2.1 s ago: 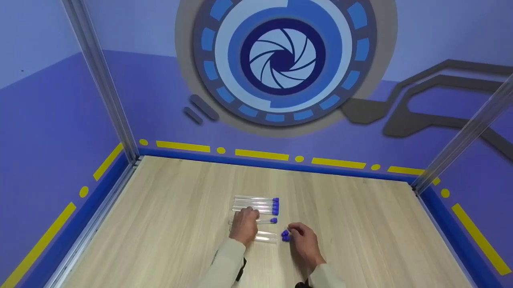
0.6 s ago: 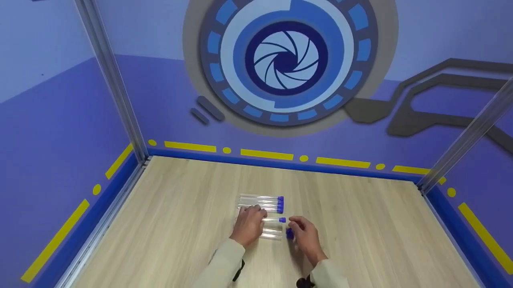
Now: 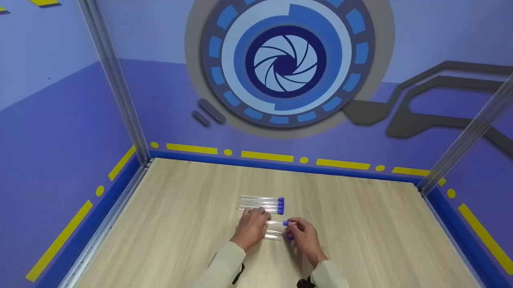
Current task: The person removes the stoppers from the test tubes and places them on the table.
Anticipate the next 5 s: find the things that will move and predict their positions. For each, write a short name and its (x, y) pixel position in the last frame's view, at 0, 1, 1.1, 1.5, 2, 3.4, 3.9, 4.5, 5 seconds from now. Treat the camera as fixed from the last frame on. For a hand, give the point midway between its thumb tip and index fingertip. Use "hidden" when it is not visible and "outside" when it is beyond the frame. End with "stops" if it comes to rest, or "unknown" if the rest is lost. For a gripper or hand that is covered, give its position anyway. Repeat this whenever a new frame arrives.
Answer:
left hand: (271, 224) (277, 228) (278, 229) (278, 231) (277, 233) (273, 236) (273, 235) (272, 235) (266, 232)

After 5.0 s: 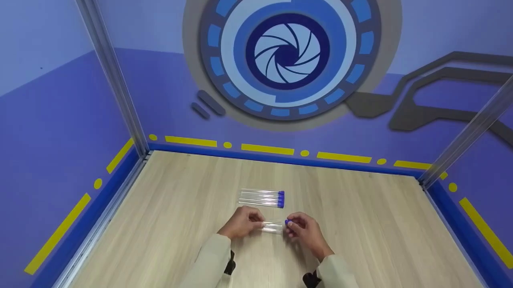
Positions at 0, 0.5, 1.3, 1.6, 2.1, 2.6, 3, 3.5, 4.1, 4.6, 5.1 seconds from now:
clear test tube: (258, 204) (258, 204) (258, 204) (258, 204) (258, 204) (258, 204) (258, 203) (258, 208) (261, 212) (263, 210) (267, 214)
blue stopper: (281, 206) (281, 206) (281, 206) (281, 206) (281, 206) (281, 206) (281, 205) (280, 207) (282, 213) (284, 211) (288, 215)
left hand: (266, 226) (266, 220) (266, 217) (267, 217) (270, 219) (268, 215) (265, 206) (264, 212) (267, 213) (268, 212) (271, 217)
right hand: (291, 223) (294, 219) (295, 219) (294, 218) (292, 220) (294, 219) (298, 217) stops

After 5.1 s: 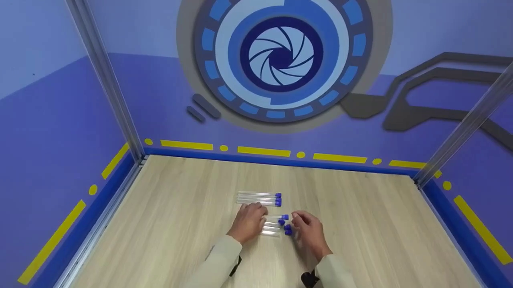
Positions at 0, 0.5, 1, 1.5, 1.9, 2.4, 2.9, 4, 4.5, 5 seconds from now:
left hand: (268, 219) (271, 222) (275, 225) (277, 227) (276, 229) (275, 229) (276, 228) (274, 229) (273, 231) (270, 222)
right hand: (296, 216) (292, 221) (294, 222) (294, 222) (292, 223) (292, 221) (293, 224) (291, 225) (291, 224) (295, 222)

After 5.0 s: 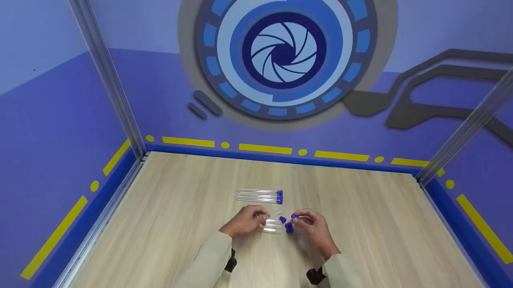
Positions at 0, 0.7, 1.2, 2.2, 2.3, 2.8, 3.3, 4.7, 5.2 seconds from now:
clear test tube: (257, 200) (257, 200) (257, 200) (257, 200) (258, 200) (258, 204) (259, 208) (266, 213) (267, 217)
blue stopper: (280, 202) (280, 202) (280, 202) (280, 202) (280, 202) (280, 205) (279, 214) (287, 213) (288, 216)
left hand: (271, 220) (266, 214) (266, 214) (265, 203) (265, 204) (264, 205) (264, 211) (271, 215) (274, 218)

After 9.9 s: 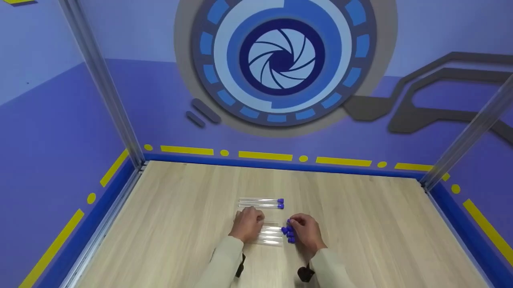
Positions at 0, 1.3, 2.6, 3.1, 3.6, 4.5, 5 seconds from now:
clear test tube: (259, 205) (260, 208) (263, 214) (269, 216) stops
blue stopper: (281, 206) (281, 208) (285, 211) (291, 214) stops
left hand: (266, 223) (267, 212) (267, 218) (272, 219) stops

